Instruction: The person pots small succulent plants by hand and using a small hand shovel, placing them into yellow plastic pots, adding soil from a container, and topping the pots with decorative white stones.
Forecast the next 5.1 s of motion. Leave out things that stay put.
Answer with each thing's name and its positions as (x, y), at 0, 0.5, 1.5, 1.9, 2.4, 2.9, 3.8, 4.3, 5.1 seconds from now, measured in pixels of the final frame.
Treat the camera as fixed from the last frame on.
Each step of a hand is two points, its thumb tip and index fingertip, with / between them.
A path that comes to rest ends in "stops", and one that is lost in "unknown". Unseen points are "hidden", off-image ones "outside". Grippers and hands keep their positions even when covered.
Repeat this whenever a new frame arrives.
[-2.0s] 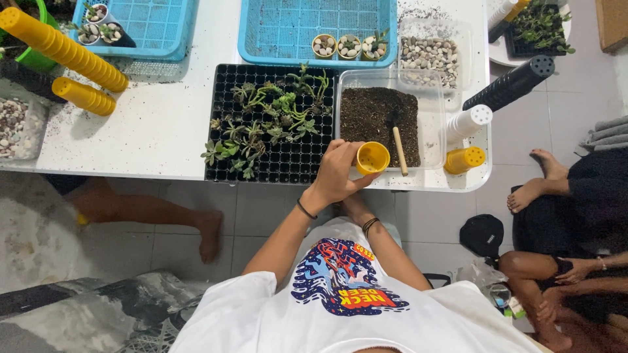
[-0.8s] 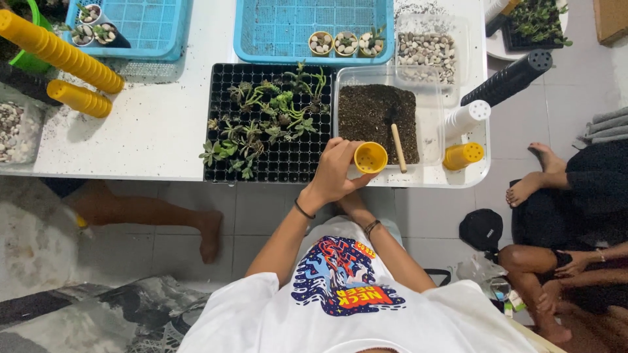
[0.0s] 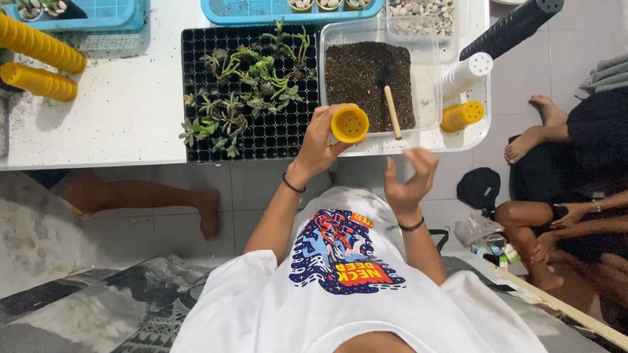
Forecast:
small yellow plastic pot: (349, 125) (358, 126) (360, 121) (362, 128) (362, 127) (363, 127) (359, 120) (362, 123) (358, 119)
small hand shovel with wooden handle: (389, 96) (392, 98) (400, 105) (374, 98) (371, 92) (383, 99) (443, 130) (415, 143) (430, 141)
left hand: (361, 139)/(355, 111) (366, 136)/(361, 106) (365, 134)/(359, 105) (367, 138)/(361, 108) (367, 138)/(362, 108) (369, 140)/(362, 112) (365, 136)/(354, 109) (368, 138)/(356, 112) (357, 124)/(353, 100)
right hand: (390, 159)/(404, 152) (395, 127)/(402, 112) (410, 119)/(412, 112) (381, 118)/(386, 108) (377, 115)/(382, 103) (395, 119)/(398, 108) (488, 158)/(480, 148) (461, 162)/(456, 151) (473, 164)/(468, 158)

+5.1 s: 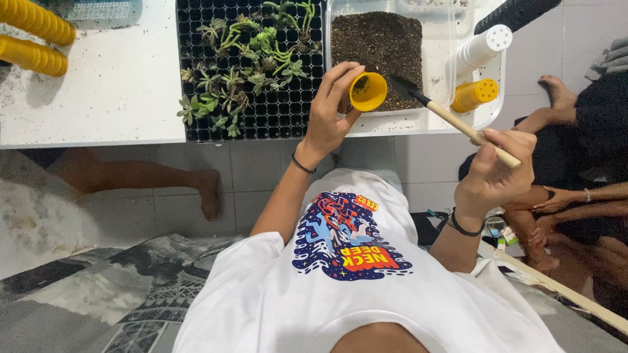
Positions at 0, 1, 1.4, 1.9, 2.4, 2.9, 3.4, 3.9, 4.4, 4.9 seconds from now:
small yellow plastic pot: (367, 92) (362, 78) (364, 79) (368, 81) stops
small hand shovel with wooden handle: (446, 116) (389, 102) (419, 101) (471, 109) (456, 114) (423, 104) (402, 98) (427, 98) (476, 104) (439, 110)
left hand: (365, 98)/(362, 70) (368, 99)/(351, 63) (368, 99)/(351, 63) (371, 101)/(357, 66) (372, 100)/(360, 66) stops
right hand: (493, 141)/(487, 134) (419, 113)/(412, 107) (463, 112)/(453, 108) (528, 131)/(515, 129) (501, 146)/(495, 140) (450, 115)/(442, 111) (431, 106)/(422, 102) (469, 110)/(460, 107) (532, 127)/(520, 126) (489, 133)/(476, 126)

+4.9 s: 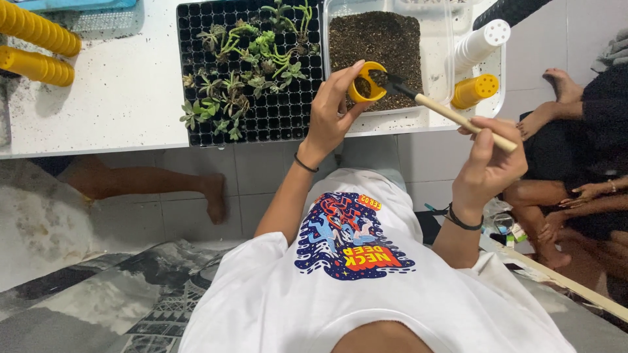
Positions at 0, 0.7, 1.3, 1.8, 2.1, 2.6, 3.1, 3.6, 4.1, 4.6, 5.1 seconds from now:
small hand shovel with wooden handle: (437, 108) (442, 90) (426, 107) (437, 90) (400, 85) (391, 82) (420, 79) (451, 104) (443, 110) (460, 105) (436, 103)
left hand: (369, 99)/(360, 69) (362, 98)/(357, 72) (367, 98)/(350, 66) (365, 97)/(345, 62) (370, 101)/(353, 65) (372, 102)/(353, 63) (369, 103)/(352, 66) (368, 101)/(355, 68) (368, 102)/(359, 71) (370, 106)/(356, 71) (372, 106)/(357, 66)
right hand: (487, 129)/(475, 123) (472, 132)/(469, 120) (471, 135)/(461, 124) (475, 122)/(466, 110) (427, 98)/(425, 90) (395, 84)/(391, 77) (460, 96)/(447, 89) (510, 128)/(496, 121) (495, 133)/(485, 122) (510, 137)/(504, 132) (489, 122)/(474, 116)

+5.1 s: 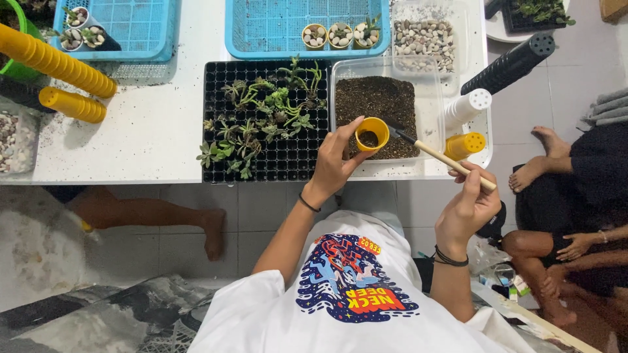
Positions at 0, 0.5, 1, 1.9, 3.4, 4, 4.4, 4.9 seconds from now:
small hand shovel with wooden handle: (431, 152) (429, 155) (431, 155) (431, 155) (385, 113) (388, 111) (386, 115) (383, 116)
right hand: (478, 171)/(464, 165) (478, 169)/(463, 165) (479, 169)/(465, 165) (480, 167)/(465, 164) (391, 133)/(387, 115) (390, 131)/(393, 119) (391, 133)/(392, 122) (389, 133)/(390, 123)

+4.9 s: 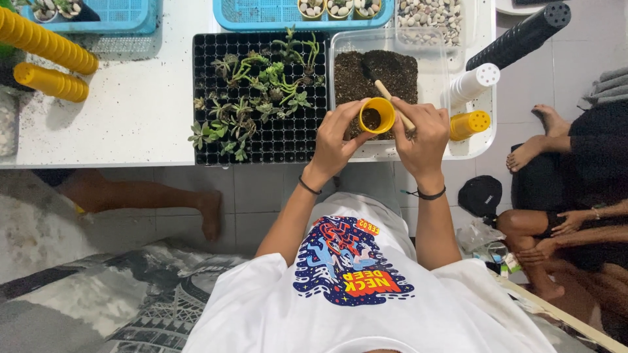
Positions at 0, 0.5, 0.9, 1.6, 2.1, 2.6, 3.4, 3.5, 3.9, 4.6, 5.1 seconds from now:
small hand shovel with wooden handle: (385, 93) (394, 88) (404, 83) (436, 132) (410, 111) (376, 98) (440, 107) (454, 113) (439, 138) (459, 131) (454, 116)
left hand: (381, 132)/(369, 101) (380, 132)/(368, 100) (379, 130)/(367, 98) (374, 126)/(361, 97) (371, 127)/(361, 100) (369, 127)/(361, 101) (371, 128)/(361, 100) (370, 128)/(361, 100) (371, 128)/(362, 101) (367, 125)/(365, 100) (363, 122)/(367, 103)
right hand: (391, 112)/(391, 100) (415, 96)/(409, 93) (437, 90)/(427, 90) (479, 151)/(474, 147) (433, 122)/(431, 118) (390, 109)/(388, 102) (475, 121)/(471, 123) (491, 129)/(485, 131) (482, 153)/(477, 153) (494, 159)/(490, 152) (478, 133)/(474, 127)

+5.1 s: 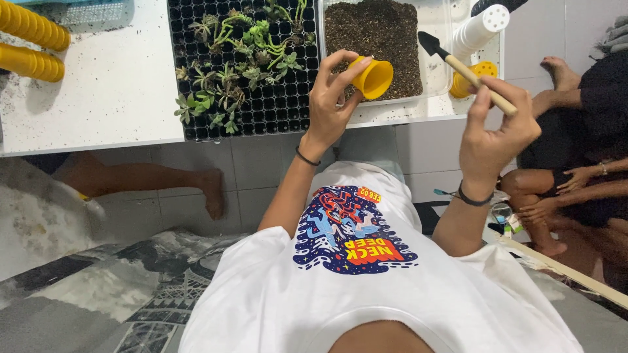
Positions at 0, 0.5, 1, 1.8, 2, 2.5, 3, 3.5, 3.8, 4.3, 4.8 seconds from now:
small hand shovel with wooden handle: (460, 68) (416, 33) (390, 44) (423, 40) (453, 50) (433, 89) (470, 84) (449, 75) (430, 72) (397, 89) (405, 97)
left hand: (361, 83)/(364, 61) (364, 87)/(360, 63) (364, 86)/(361, 63) (363, 89)/(355, 61) (363, 88)/(355, 60) (366, 90)/(354, 60) (363, 88)/(358, 63) (356, 85)/(356, 67) (364, 88)/(357, 67) (368, 95)/(356, 67) (371, 96)/(356, 66)
right hand: (487, 86)/(482, 79) (425, 52)/(423, 43) (403, 56)/(401, 48) (461, 45)/(453, 45) (498, 60)/(492, 61) (474, 100)/(469, 96) (505, 109)/(499, 102) (466, 93)/(462, 89) (439, 89)/(435, 83) (417, 100)/(413, 95) (440, 97)/(431, 97)

